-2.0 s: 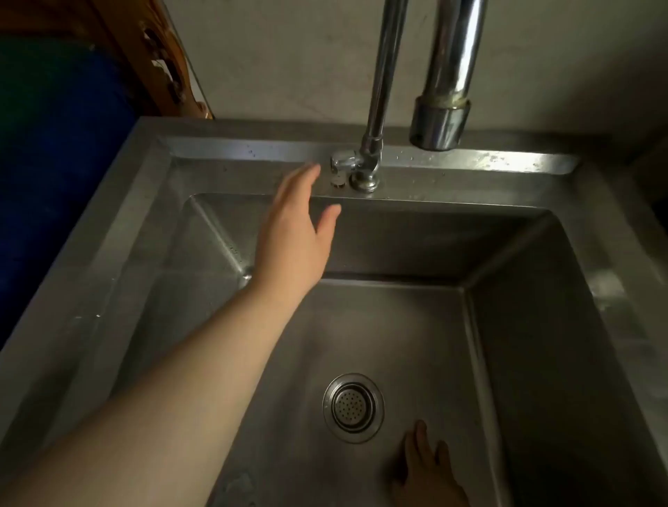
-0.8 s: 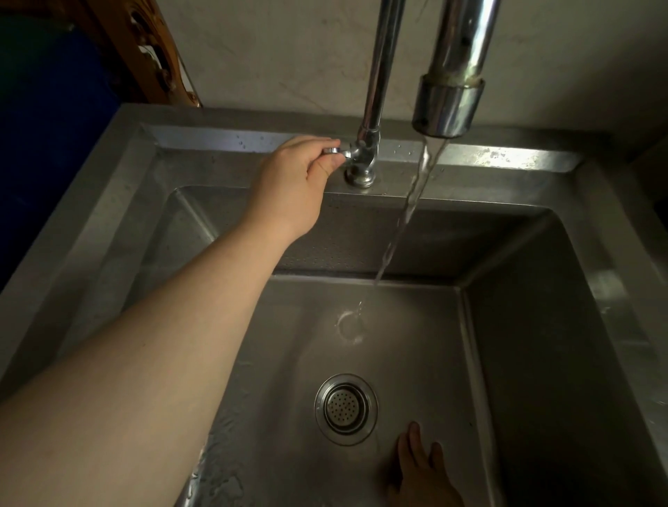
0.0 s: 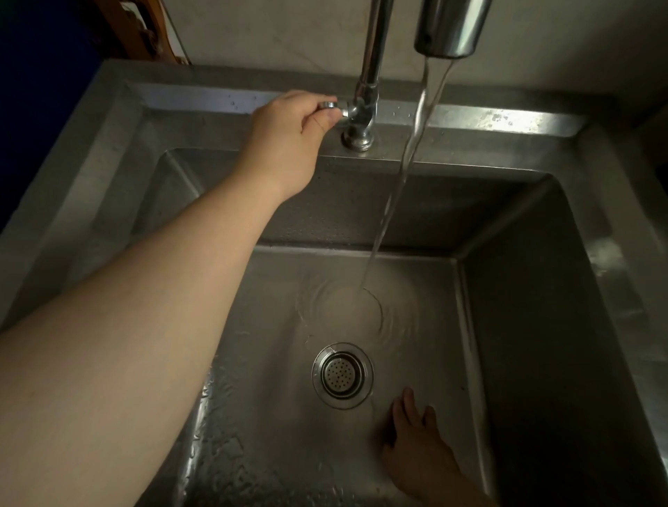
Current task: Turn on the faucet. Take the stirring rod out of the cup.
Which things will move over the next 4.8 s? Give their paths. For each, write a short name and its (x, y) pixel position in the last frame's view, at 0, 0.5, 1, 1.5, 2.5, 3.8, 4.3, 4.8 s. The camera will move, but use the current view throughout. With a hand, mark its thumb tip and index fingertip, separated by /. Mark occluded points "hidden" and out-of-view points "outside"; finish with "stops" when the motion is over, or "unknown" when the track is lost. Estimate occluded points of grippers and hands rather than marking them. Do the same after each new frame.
left hand: (332, 106)/(335, 99) (333, 100)/(332, 115) (333, 99)/(333, 118) (324, 148)/(305, 110) unknown

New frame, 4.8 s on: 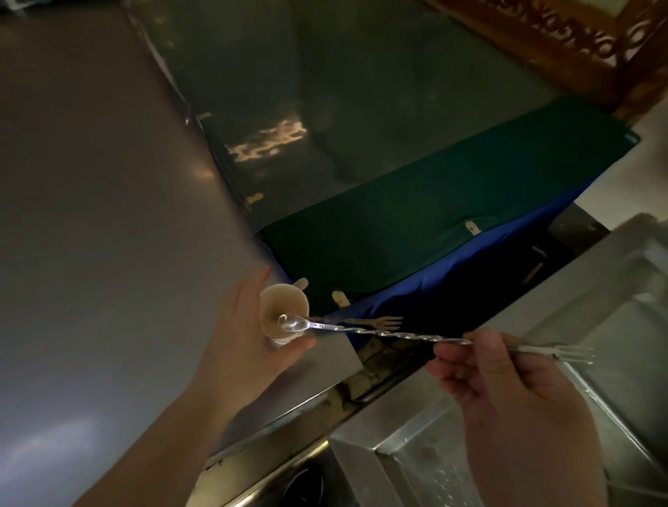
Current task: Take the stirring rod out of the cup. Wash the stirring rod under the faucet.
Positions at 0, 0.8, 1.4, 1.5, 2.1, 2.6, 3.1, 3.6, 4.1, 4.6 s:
twisted metal stirring rod with spoon and fork ends: (435, 339) outside outside outside outside outside outside outside outside outside
left hand: (313, 347)/(280, 273) outside outside outside outside outside outside outside outside outside
right hand: (484, 339)/(455, 338) outside outside outside outside outside outside outside outside outside

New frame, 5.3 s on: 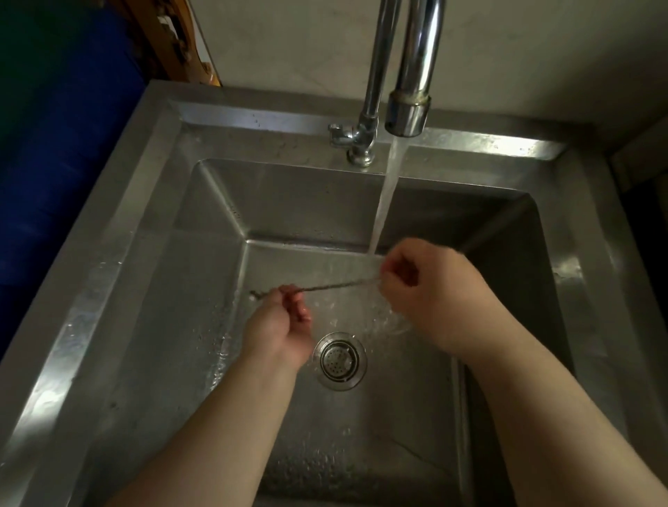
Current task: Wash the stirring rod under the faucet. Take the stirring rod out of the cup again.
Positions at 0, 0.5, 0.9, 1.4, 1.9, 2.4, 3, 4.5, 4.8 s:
twisted metal stirring rod with spoon and fork ends: (334, 285) (369, 343) (388, 354) stops
left hand: (288, 294)/(291, 287) (307, 276)/(302, 270) (300, 286)/(306, 283) (303, 285)/(309, 283) (272, 294)/(260, 260) unknown
right hand: (384, 275)/(381, 278) (384, 393)/(386, 408) (391, 396)/(387, 406) (394, 396)/(395, 405) (334, 370)/(338, 363) outside outside outside outside

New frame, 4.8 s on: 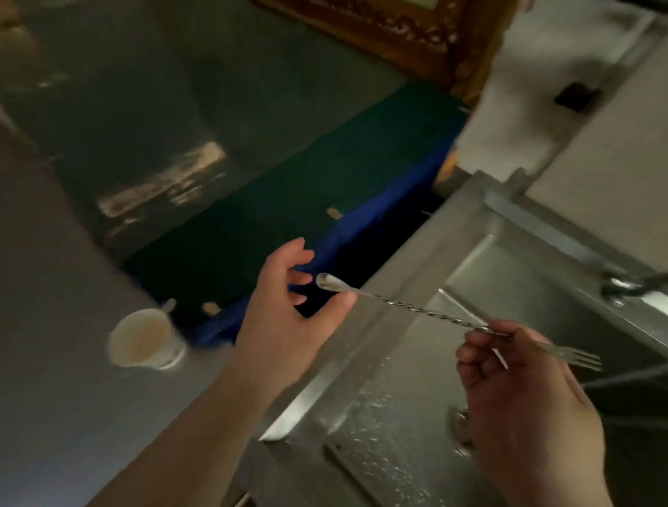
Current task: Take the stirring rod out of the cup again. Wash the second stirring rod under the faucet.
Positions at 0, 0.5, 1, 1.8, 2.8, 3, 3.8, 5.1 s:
twisted metal stirring rod with spoon and fork ends: (451, 319) outside outside (646, 415) (636, 369) (630, 361) (602, 366) (549, 415)
left hand: (350, 296)/(313, 241) (610, 357)/(606, 328) (667, 375)/(661, 356) outside (643, 317)/(656, 326) (609, 300)/(621, 309) (559, 370)/(571, 373) (587, 364)/(577, 350)
right hand: (505, 334)/(496, 330) outside outside (649, 413)/(634, 400) (643, 376)/(619, 383) (645, 370)/(632, 397) outside (544, 443)/(537, 451)

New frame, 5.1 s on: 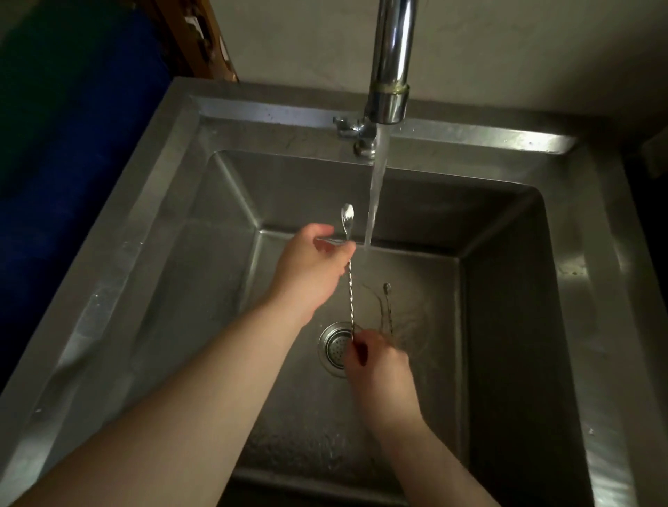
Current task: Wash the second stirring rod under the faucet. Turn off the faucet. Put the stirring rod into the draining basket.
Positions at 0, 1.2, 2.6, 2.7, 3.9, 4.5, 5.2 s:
twisted metal stirring rod with spoon and fork ends: (391, 331) (391, 331) (391, 331) (391, 331) (385, 335) (544, 268) hidden
twisted metal stirring rod with spoon and fork ends: (352, 312) (352, 342) (352, 343) (352, 343) (343, 328) (424, 223) hidden
left hand: (351, 241)/(340, 231) (342, 135)/(345, 115) (342, 276)/(338, 272) (347, 309)/(343, 307) (341, 328)/(341, 333) (420, 241)/(417, 263) unknown
right hand: (354, 345)/(352, 356) (352, 371)/(369, 353) (362, 362)/(367, 360) (369, 353)/(372, 358) (386, 341)/(388, 347) (530, 282)/(530, 287) unknown

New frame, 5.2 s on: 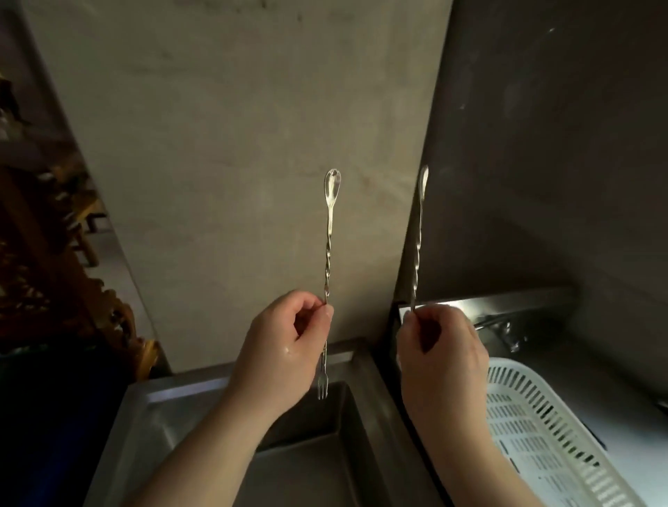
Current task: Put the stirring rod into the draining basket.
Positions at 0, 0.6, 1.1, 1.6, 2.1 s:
twisted metal stirring rod with spoon and fork ends: (413, 298) (630, 324) (555, 431) (535, 456) (533, 459)
twisted metal stirring rod with spoon and fork ends: (327, 291) (539, 307) (518, 438) (513, 460) (516, 466)
left hand: (328, 306)/(327, 325) (538, 322)/(539, 340) (516, 435)/(523, 450) (513, 465)/(506, 458) (513, 469)/(516, 476)
right hand: (405, 318)/(409, 320) (626, 341)/(633, 346) (564, 443)/(561, 450) (555, 473)/(546, 469) (553, 474)/(545, 472)

